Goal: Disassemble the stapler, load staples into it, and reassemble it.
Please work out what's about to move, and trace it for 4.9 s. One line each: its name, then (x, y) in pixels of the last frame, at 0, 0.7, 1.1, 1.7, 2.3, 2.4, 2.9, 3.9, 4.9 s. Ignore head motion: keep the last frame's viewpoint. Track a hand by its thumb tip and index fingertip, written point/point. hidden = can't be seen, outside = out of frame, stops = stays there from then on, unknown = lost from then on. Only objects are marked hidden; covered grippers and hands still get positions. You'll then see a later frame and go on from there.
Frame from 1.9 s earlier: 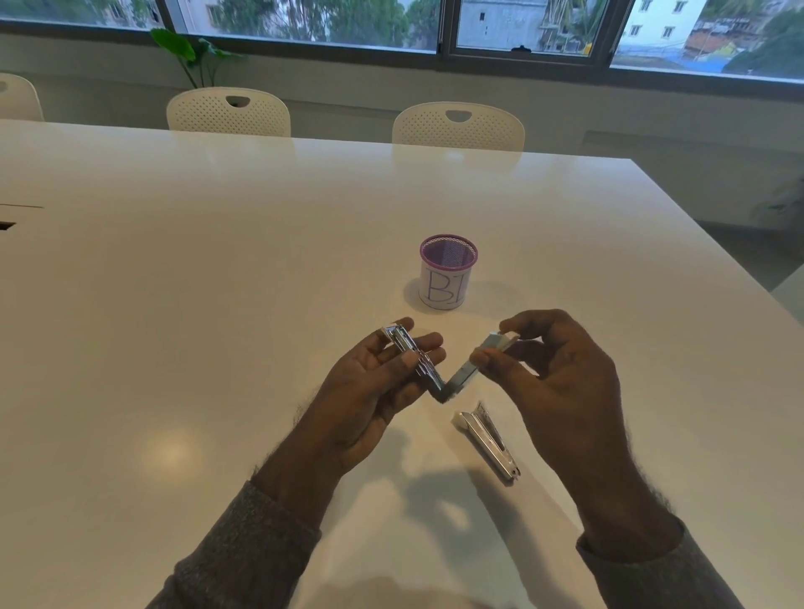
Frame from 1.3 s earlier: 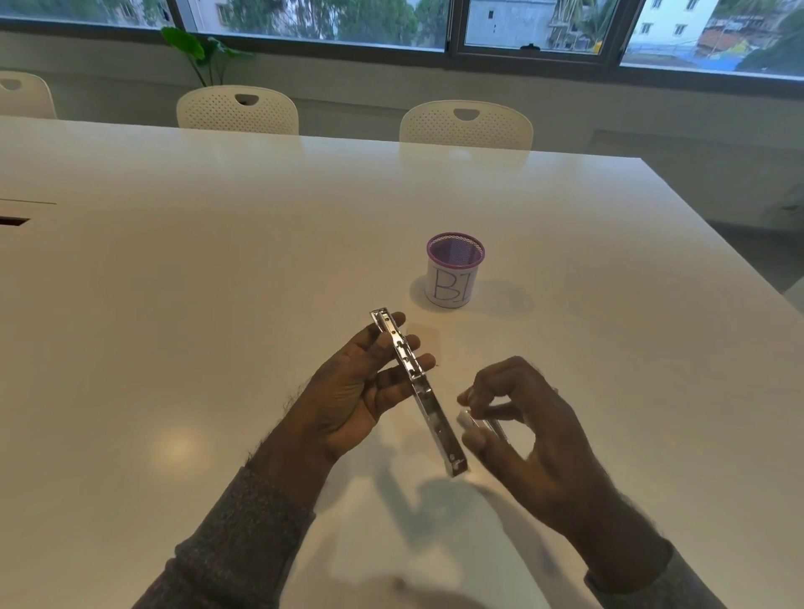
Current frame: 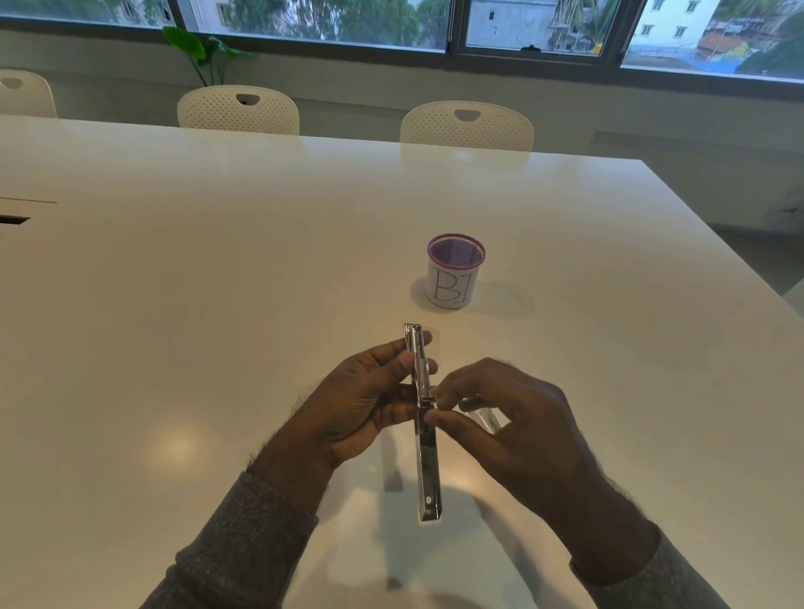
metal stapler with white tip: (425, 414) (410, 437) (411, 445) (412, 458) (413, 465) stops
small staple box: hidden (544, 411) (546, 401) (548, 398) (473, 369) (466, 368) (448, 358) (461, 370) (451, 361)
left hand: (412, 358)/(434, 341) (401, 388)/(417, 377) (420, 397)/(413, 377) (411, 396)/(407, 367) (481, 374)/(467, 340) (470, 370)/(461, 337) (449, 359)/(443, 336) (461, 380)/(452, 361) (457, 365)/(452, 346)
right hand: (432, 415)/(440, 404) (535, 390)/(536, 372) (536, 423)/(540, 397) (528, 412)/(535, 372) (476, 399)/(475, 332) (470, 397)/(460, 349) (467, 407)/(472, 390) (478, 399)/(482, 396) (480, 382)/(465, 376)

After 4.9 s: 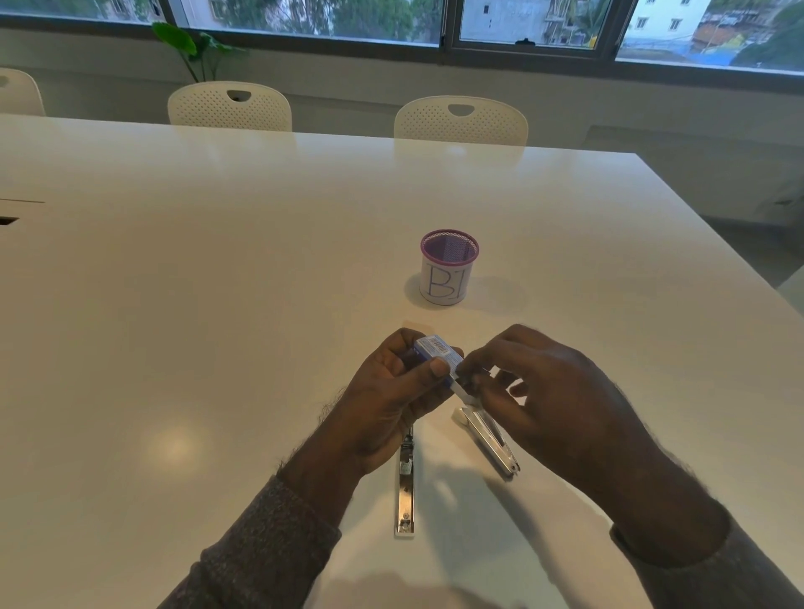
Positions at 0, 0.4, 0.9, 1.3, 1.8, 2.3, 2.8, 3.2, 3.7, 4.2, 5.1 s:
small staple box: (441, 358) (441, 359) (438, 354) (441, 352) (453, 373) (539, 379) (534, 385) stops
left hand: (448, 362)/(443, 343) (431, 363)/(437, 339) (428, 353)/(433, 332) (435, 350)/(438, 330) (457, 382)/(454, 344) (393, 362)/(395, 343) (380, 395)/(373, 358) (380, 394)/(372, 357) (382, 394)/(373, 358) (384, 394)/(372, 357) (375, 380)/(371, 355)
right hand: (471, 379)/(456, 373) (496, 359)/(490, 348) (466, 396)/(477, 390) (468, 386)/(464, 376) (460, 408)/(453, 345) (535, 396)/(538, 362) (553, 379)/(523, 373) (425, 391)/(417, 381) (406, 395)/(395, 375) (402, 407)/(389, 390) (399, 422)/(399, 417)

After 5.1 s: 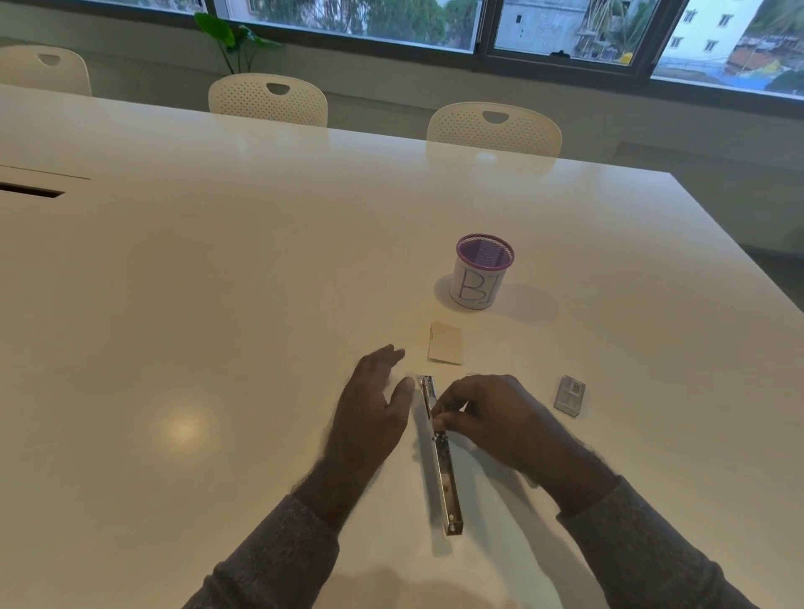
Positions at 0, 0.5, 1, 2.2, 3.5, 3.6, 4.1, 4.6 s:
metal stapler with white tip: (442, 452) (453, 458) (474, 460) (434, 400) (462, 405) (459, 408) (459, 411) (453, 419)
left hand: (408, 375)/(404, 350) (442, 403)/(451, 384) (449, 418)/(464, 408) (400, 366)/(403, 355) (460, 399)/(463, 388) (456, 402)/(459, 391) (440, 387)/(446, 385) (444, 363)/(442, 330)
right hand: (431, 419)/(431, 413) (450, 408)/(446, 398) (452, 398)/(445, 396) (482, 441)/(485, 412) (452, 421)/(460, 405) (448, 421)/(457, 409) (447, 410)/(459, 408) (433, 428)/(451, 420)

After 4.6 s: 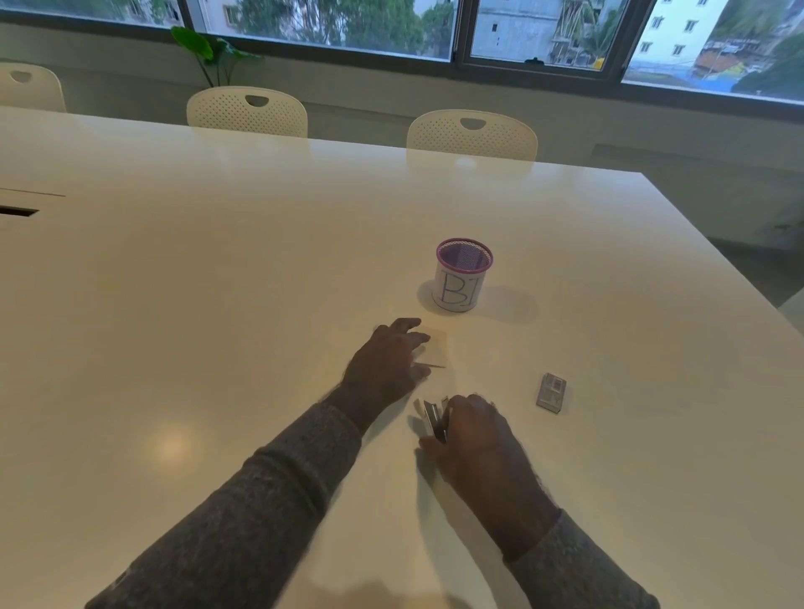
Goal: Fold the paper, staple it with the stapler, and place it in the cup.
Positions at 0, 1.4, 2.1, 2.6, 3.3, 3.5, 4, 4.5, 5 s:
metal stapler with white tip: (436, 421) (444, 443) (444, 443) (444, 443) (444, 443) (444, 443) (441, 407) (482, 367) (471, 369)
small tan paper: (432, 348) (461, 340) (442, 350) (455, 369) (463, 377) (445, 360) (406, 340) (441, 347) (459, 350)
left hand: (428, 366)/(425, 334) (438, 351)/(439, 338) (434, 347)/(447, 350) (447, 358)/(456, 357) (462, 358)/(465, 357) (431, 354)/(434, 342) (393, 341)/(394, 316) (421, 340)/(427, 317) (435, 352)/(445, 332)
right hand: (418, 431)/(436, 423) (479, 332)/(482, 326) (449, 385)/(450, 366) (466, 363)/(467, 359) (470, 366)/(473, 368) (458, 375)/(464, 372) (430, 416)/(436, 392) (466, 379)/(462, 358) (457, 371)/(454, 368)

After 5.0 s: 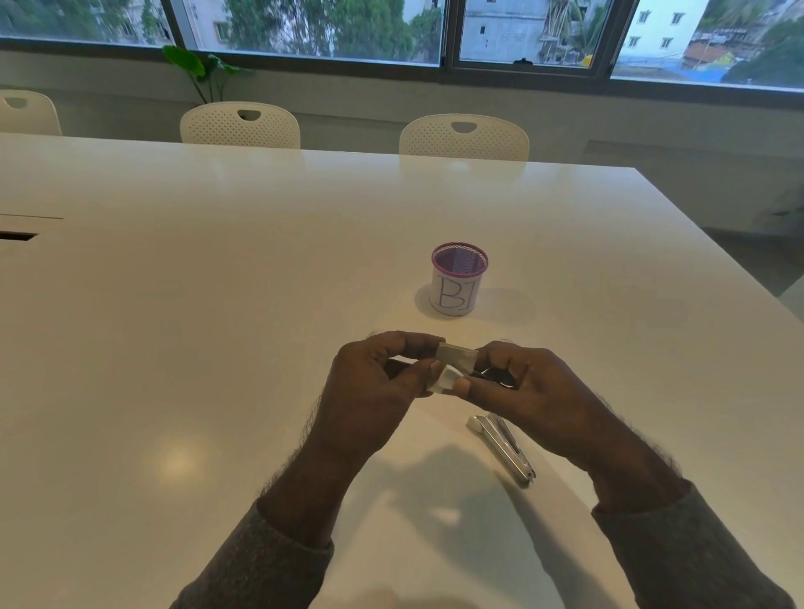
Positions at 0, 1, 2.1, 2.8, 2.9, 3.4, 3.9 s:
metal stapler with white tip: (467, 377) (435, 456) (467, 480) stops
small tan paper: (456, 357) (402, 327) (479, 238) (512, 279) (515, 284) (464, 389) (506, 292)
left hand: (433, 360)/(441, 340) (386, 325)/(388, 306) (479, 266)/(478, 233) (464, 273)/(468, 253) (458, 287)/(455, 278) (445, 377)/(459, 367) (390, 393)/(385, 366)
right hand: (455, 378)/(453, 375) (418, 450)/(439, 443) (485, 301)/(482, 266) (562, 271)/(540, 268) (536, 296)/(531, 282) (474, 388)/(479, 358) (525, 288)/(517, 277)

